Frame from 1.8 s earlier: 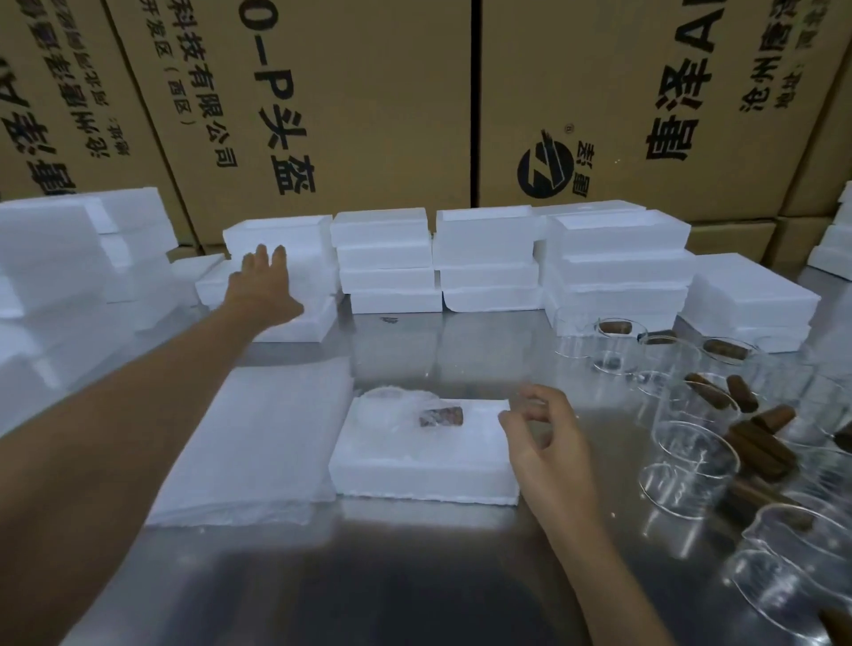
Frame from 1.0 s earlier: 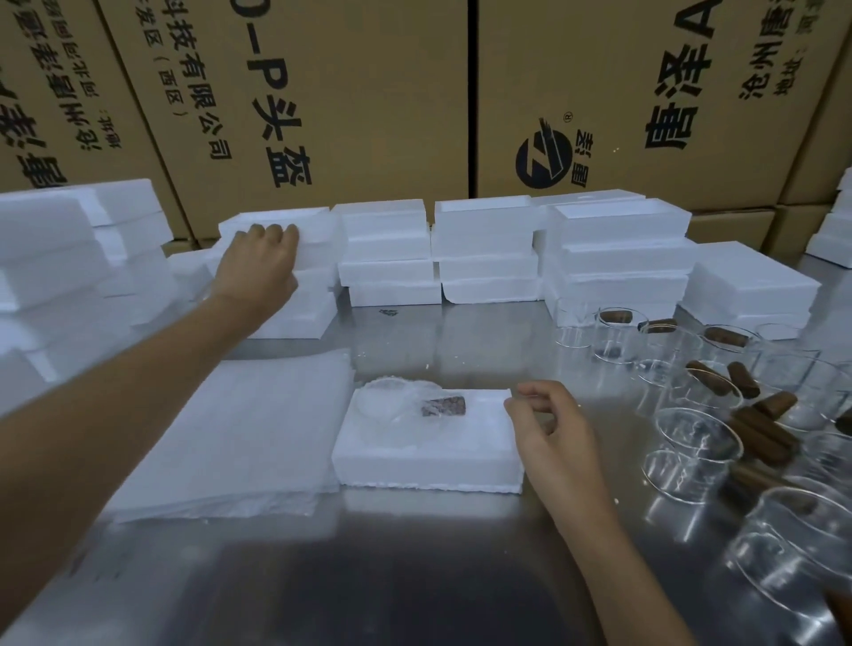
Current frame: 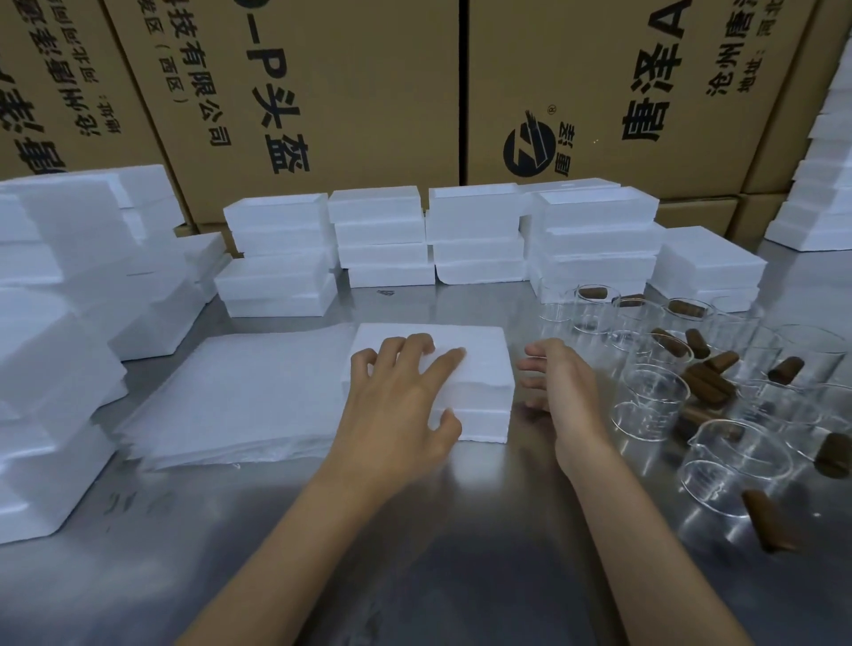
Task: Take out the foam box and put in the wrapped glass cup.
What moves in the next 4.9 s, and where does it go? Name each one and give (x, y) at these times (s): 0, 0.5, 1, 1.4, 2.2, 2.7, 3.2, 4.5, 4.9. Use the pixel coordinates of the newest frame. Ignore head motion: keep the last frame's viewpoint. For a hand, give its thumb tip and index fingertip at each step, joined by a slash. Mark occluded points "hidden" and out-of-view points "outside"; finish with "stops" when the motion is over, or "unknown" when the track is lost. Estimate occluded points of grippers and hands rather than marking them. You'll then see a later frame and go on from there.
white foam box base: (459, 421) (459, 421) (456, 407) (457, 399) (595, 250) (733, 225) (722, 247) stops
white foam box lid: (433, 364) (432, 361) (433, 354) (427, 345) (609, 201) (751, 189) (724, 208) stops
white foam box base: (595, 206) (595, 206) (595, 206) (595, 206) (595, 206) (595, 206) (595, 206) (589, 188) (500, 352)
left hand: (451, 408)/(453, 350) (450, 406)/(452, 352) (451, 396)/(440, 351) (443, 386)/(432, 341) (500, 379)/(489, 325) (508, 358)/(493, 324) (508, 359)/(493, 325) (480, 329)/(475, 320) (403, 307)/(421, 315)
right hand: (536, 347)/(521, 353) (498, 346)/(493, 343) (499, 347)/(494, 348) (522, 335)/(518, 354) (670, 197)/(653, 240) (777, 176)/(790, 230) (770, 182)/(815, 237) (581, 219)/(569, 195) (512, 365)/(486, 349)

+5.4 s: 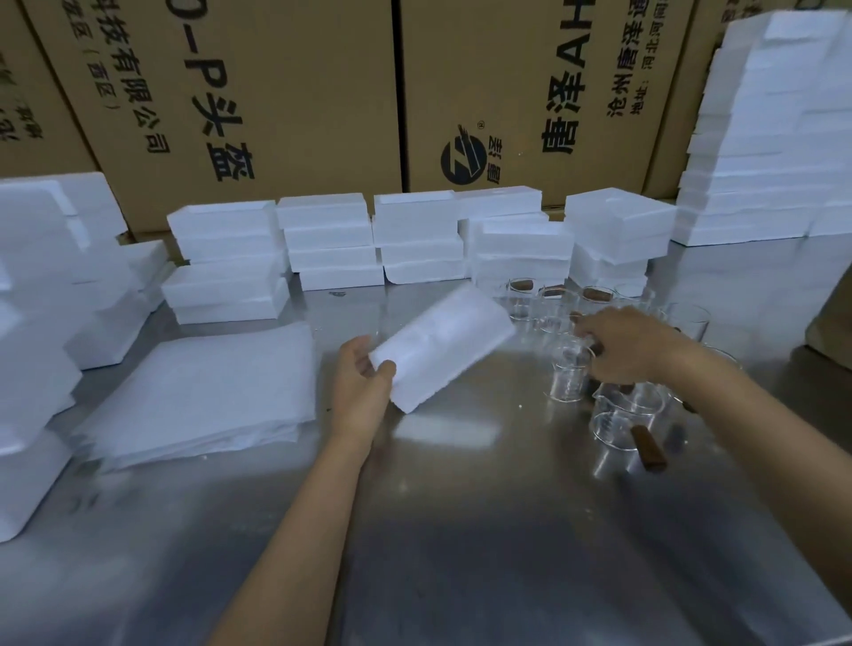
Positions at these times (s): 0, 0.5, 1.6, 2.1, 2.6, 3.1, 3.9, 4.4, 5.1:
white foam box base: (442, 346) (437, 346) (400, 368) stops
glass cup with wooden handle: (572, 372) (506, 371) (428, 307) (416, 295) (399, 332) (438, 354) (405, 348) (377, 314) (429, 380)
bubble wrap bag: (206, 386) (206, 386) (199, 390) (312, 338) (388, 333) (433, 326) (425, 355) (396, 294) (439, 366)
left hand: (386, 367)/(373, 336) (386, 372)/(381, 349) (264, 351)/(257, 336) (281, 328)/(305, 325) (373, 301)/(392, 311) (353, 289)/(357, 284) (408, 315)/(395, 303) (355, 293)/(360, 280) (433, 406)/(427, 360)
right hand: (590, 363)/(573, 337) (511, 383)/(498, 338) (441, 318)/(442, 343) (430, 324)/(419, 335) (408, 353)/(415, 369) (450, 336)/(427, 344) (421, 350)/(412, 352) (447, 352)/(451, 353) (442, 357)/(447, 348)

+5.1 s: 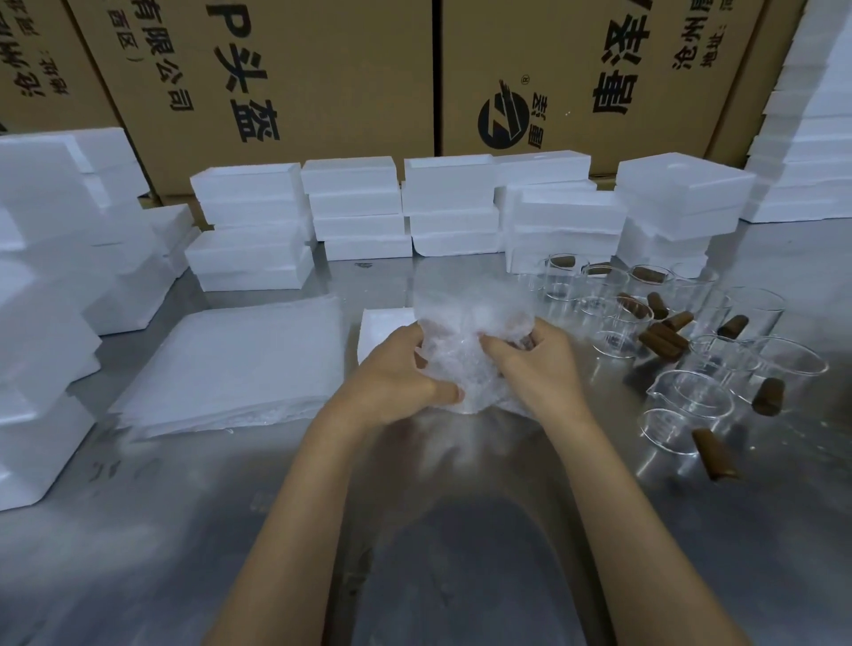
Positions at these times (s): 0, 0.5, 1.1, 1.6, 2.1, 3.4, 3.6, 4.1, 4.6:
glass cup with wooden handle: (459, 362) (455, 371) (447, 374) (456, 375) (454, 382) (407, 281) (418, 313) (425, 336) (425, 335)
bubble wrap bag: (469, 346) (461, 347) (447, 356) (456, 375) (454, 385) (407, 281) (418, 313) (421, 333) (422, 332)
left hand: (464, 391)/(459, 342) (448, 347)/(436, 350) (435, 341)/(427, 331) (431, 367)/(445, 389) (443, 352)/(460, 368) (406, 300)/(383, 252) (413, 328)/(409, 280) (415, 342)/(418, 303) (421, 345)/(418, 300)
right hand: (475, 338)/(482, 328) (469, 342)/(468, 336) (481, 339)/(460, 345) (481, 340)/(464, 352) (469, 353)/(449, 382) (469, 365)/(478, 357) (470, 366)/(481, 362) (479, 360)/(488, 363) (478, 361)/(488, 365)

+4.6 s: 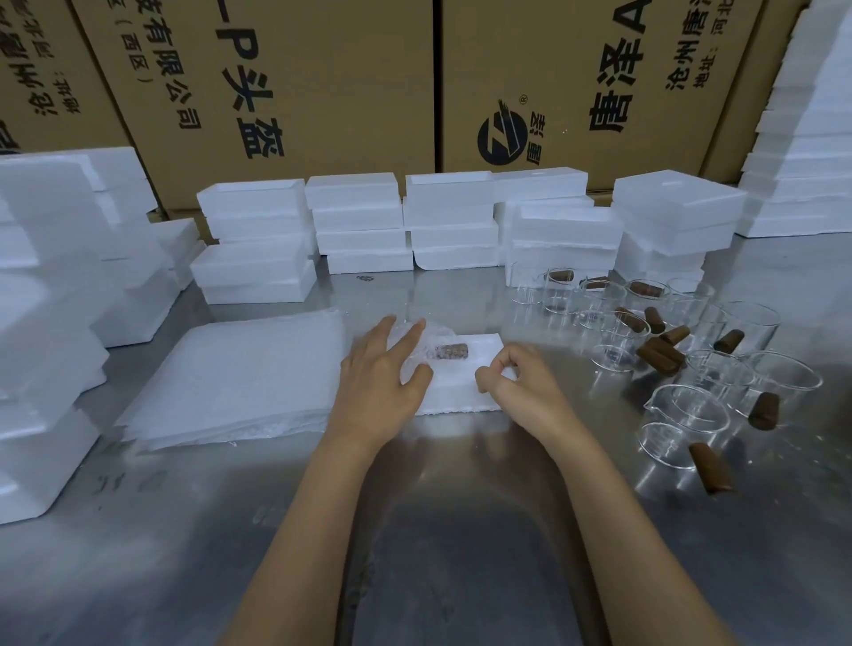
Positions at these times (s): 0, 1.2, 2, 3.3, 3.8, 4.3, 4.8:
white foam box base: (446, 378) (446, 378) (446, 378) (431, 398) (434, 392) (447, 383) (444, 372)
glass cup with wooden handle: (426, 349) (403, 351) hidden hidden hidden hidden hidden
bubble wrap bag: (423, 346) (398, 349) hidden hidden hidden hidden hidden
white foam box lid: (252, 262) (258, 261) (415, 329) (425, 343) (426, 341) (450, 330) (456, 319)
left hand: (422, 358)/(420, 314) (261, 283)/(272, 250) (448, 364)/(479, 298) (423, 387)/(408, 313) (427, 385)/(407, 314) (442, 370)/(406, 312) (446, 372)/(408, 306)
right hand: (478, 374)/(489, 379) (489, 341)/(493, 337) (512, 333)/(504, 340) (495, 312)/(483, 328) (487, 324)/(481, 331) (515, 311)/(507, 330) (508, 309)/(513, 320)

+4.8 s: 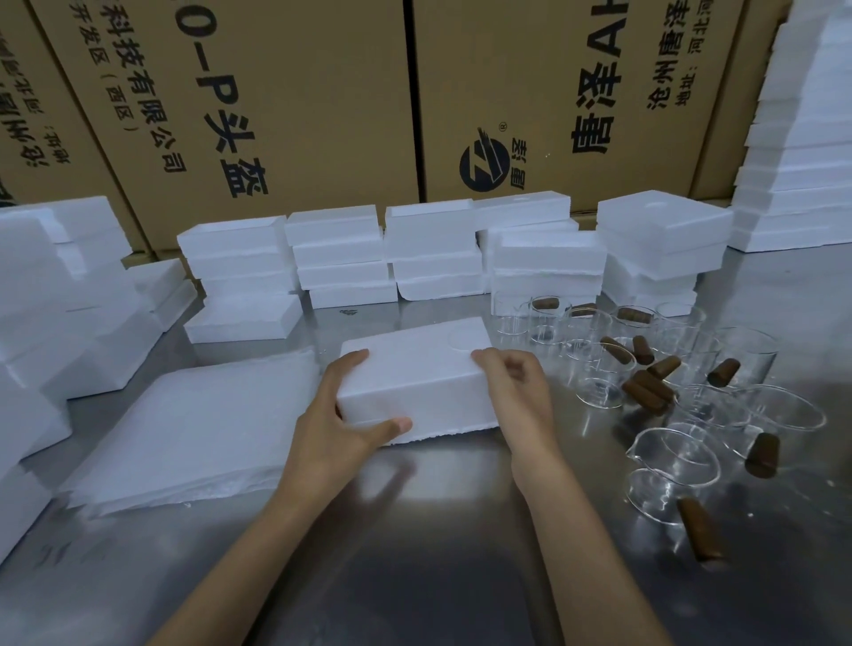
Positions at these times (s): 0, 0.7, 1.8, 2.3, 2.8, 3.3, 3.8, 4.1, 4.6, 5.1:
white foam box base: (426, 410) (436, 376) hidden hidden outside stops
white foam box lid: (418, 364) (449, 323) hidden hidden outside stops
white foam box base: (547, 252) (547, 252) (547, 252) (547, 252) (547, 252) (547, 252) (546, 254) (523, 231) (411, 344) (406, 389)
left hand: (411, 420)/(370, 350) (376, 423)/(352, 384) unknown
right hand: (476, 350)/(486, 358) (488, 346)/(469, 348) unknown

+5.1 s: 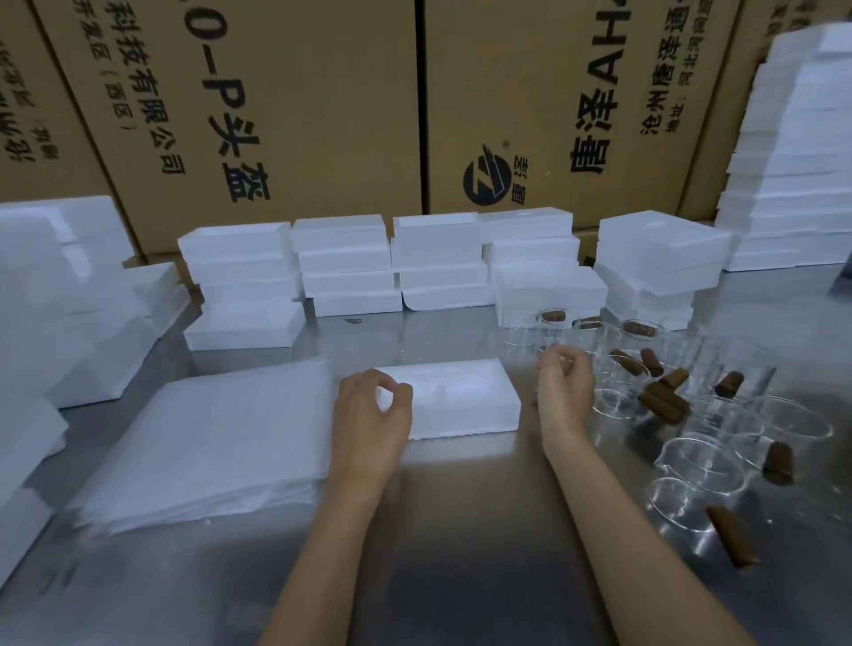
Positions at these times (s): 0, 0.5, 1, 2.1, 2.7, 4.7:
white foam box base: (446, 398) (452, 398) (467, 400) (454, 421) stops
glass cup with wooden handle: (616, 386) (616, 386) (625, 384) (552, 372) (423, 395) (436, 403)
bubble wrap bag: (213, 440) (213, 440) (213, 440) (218, 421) (391, 377) (457, 415)
left hand: (398, 384)/(401, 387) (397, 395)/(396, 382) (405, 397)/(407, 379) (295, 394)/(308, 394) (354, 347)/(370, 350) (464, 388)/(445, 367)
right hand: (547, 354)/(547, 348) (562, 361)/(611, 349) (569, 362)/(589, 342) (562, 366)/(572, 375) (446, 393)/(453, 407) (444, 423)/(420, 420)

